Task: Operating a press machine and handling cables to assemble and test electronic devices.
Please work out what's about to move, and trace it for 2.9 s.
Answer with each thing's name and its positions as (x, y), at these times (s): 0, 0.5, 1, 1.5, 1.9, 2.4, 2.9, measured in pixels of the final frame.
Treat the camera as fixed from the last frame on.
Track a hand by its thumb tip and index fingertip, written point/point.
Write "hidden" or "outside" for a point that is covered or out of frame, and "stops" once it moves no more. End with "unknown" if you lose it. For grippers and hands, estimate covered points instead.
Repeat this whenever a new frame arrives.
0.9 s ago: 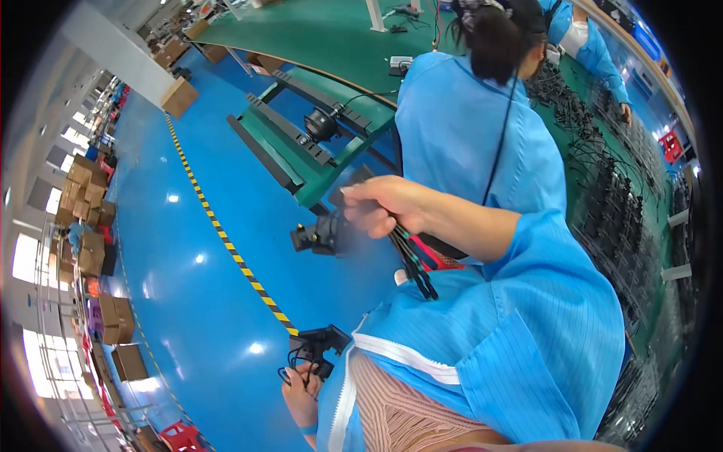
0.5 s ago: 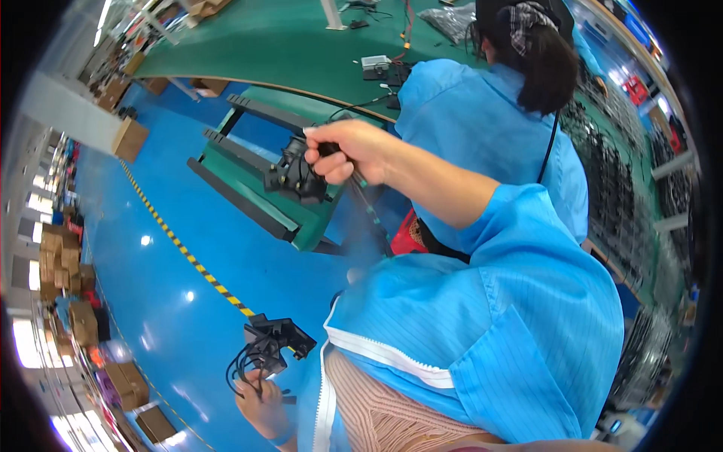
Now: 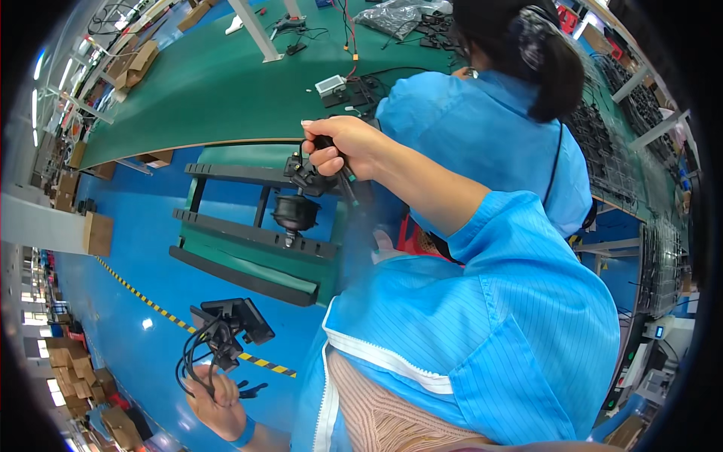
bunch of black cabled display units: (229, 330) (232, 157) (265, 105) (286, 100) (290, 100) (290, 100) (307, 63)
bunch of black cabled display units: (314, 167) (278, 85) (317, 53) (353, 56) (372, 58) (392, 70) (400, 75)
left hand: (182, 377)/(206, 365) (165, 180)/(196, 179) (225, 94)/(247, 102) (261, 83)/(274, 94) (267, 84)/(279, 94) (267, 80)/(278, 90) (294, 51)/(301, 58)
right hand: (306, 125)/(310, 136) (269, 57)/(269, 65) (311, 23)/(310, 27) (355, 24)/(354, 29) (376, 34)/(376, 39) (402, 66)/(403, 73) (392, 98)/(399, 94)

